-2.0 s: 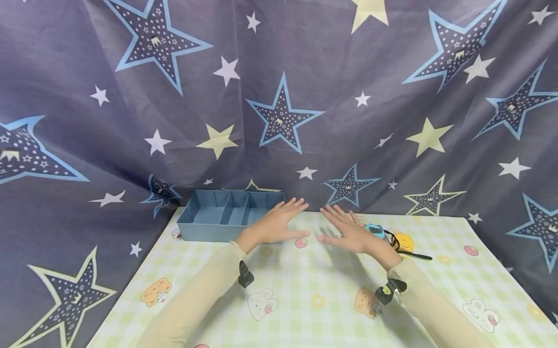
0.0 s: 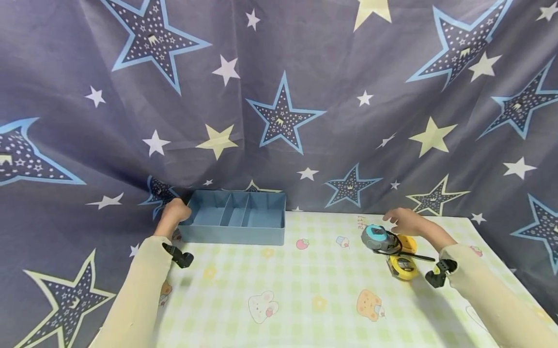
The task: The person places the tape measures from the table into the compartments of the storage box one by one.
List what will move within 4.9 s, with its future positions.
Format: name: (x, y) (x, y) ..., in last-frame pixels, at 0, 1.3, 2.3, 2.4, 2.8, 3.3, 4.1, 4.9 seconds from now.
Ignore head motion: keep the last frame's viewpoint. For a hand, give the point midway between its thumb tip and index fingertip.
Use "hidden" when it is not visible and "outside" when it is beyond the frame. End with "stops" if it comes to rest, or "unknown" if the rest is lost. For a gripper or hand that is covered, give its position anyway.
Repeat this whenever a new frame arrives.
blue storage box with three compartments: (233, 217) (262, 218) (277, 219) (281, 220) (286, 220) stops
left hand: (180, 212) (207, 213) (223, 212) (226, 212) (230, 212) (233, 208) stops
right hand: (379, 226) (395, 239) (392, 242) stops

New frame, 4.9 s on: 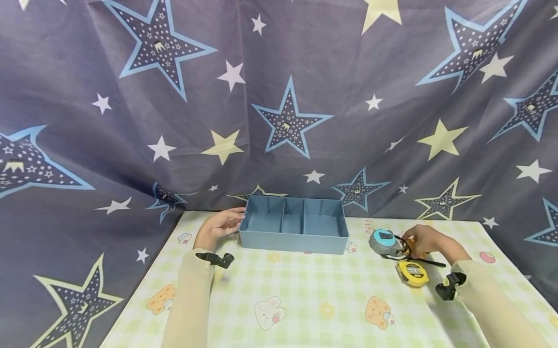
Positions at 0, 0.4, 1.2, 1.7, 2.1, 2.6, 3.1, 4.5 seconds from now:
small orange tape measure: (410, 246) (412, 246) (410, 225) (394, 209) (379, 198) (367, 187) (361, 188) (341, 188)
right hand: (400, 247) (399, 248) (393, 224) (380, 206) (366, 193) (356, 184) (350, 185) (330, 185)

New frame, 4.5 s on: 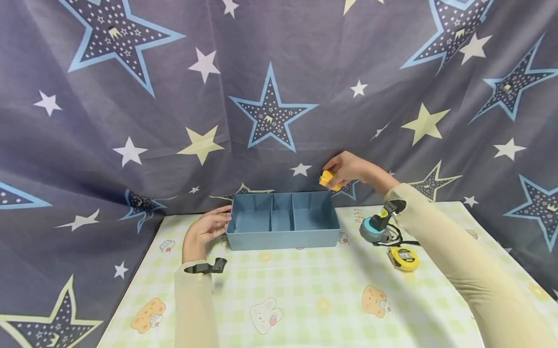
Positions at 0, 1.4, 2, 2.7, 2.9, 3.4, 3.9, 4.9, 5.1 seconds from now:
small orange tape measure: (330, 181) (321, 203) (320, 206) (319, 210) (318, 211) (311, 213) (308, 216) (307, 220) (307, 221)
right hand: (318, 178) (309, 202) (309, 206) (308, 209) (308, 211) (302, 213) (299, 216) stops

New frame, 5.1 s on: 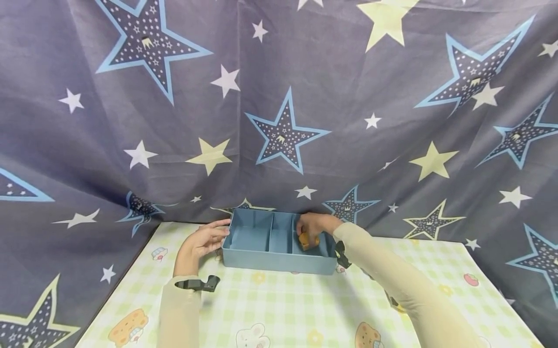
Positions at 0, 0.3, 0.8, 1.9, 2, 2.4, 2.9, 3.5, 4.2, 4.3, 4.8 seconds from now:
right hand: (299, 240) (299, 239) (298, 239) (304, 217) (307, 214) (326, 205) (350, 206) (360, 220) (372, 245) (374, 250) (379, 265)

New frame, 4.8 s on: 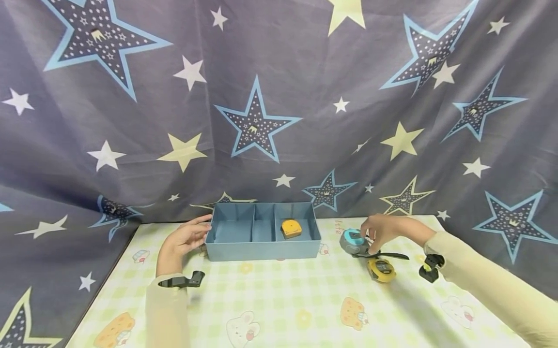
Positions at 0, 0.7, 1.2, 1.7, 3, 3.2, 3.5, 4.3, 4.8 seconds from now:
yellow and black tape measure with strap: (381, 270) (381, 270) (381, 270) (381, 269) (380, 269) (381, 268) (380, 267) (376, 253) (369, 238)
right hand: (358, 246) (361, 260) (366, 268) (367, 272) (370, 272) (370, 272) (372, 271) (371, 254) (367, 243)

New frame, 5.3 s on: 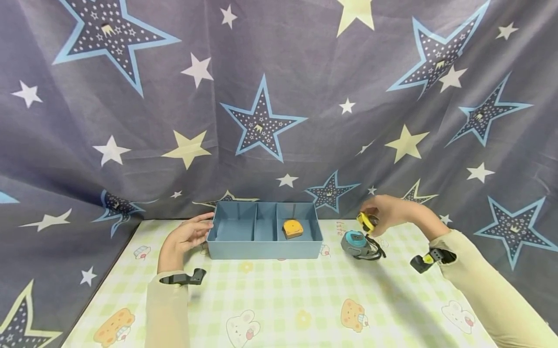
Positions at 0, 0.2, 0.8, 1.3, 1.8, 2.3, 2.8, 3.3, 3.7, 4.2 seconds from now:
yellow and black tape measure with strap: (367, 222) (363, 217) (357, 203) (351, 194) (343, 187) (331, 179) (314, 170) (292, 168) (277, 168) (267, 177)
right hand: (359, 227) (353, 219) (347, 206) (340, 196) (333, 190) (321, 181) (304, 172) (282, 169) (267, 169) (257, 178)

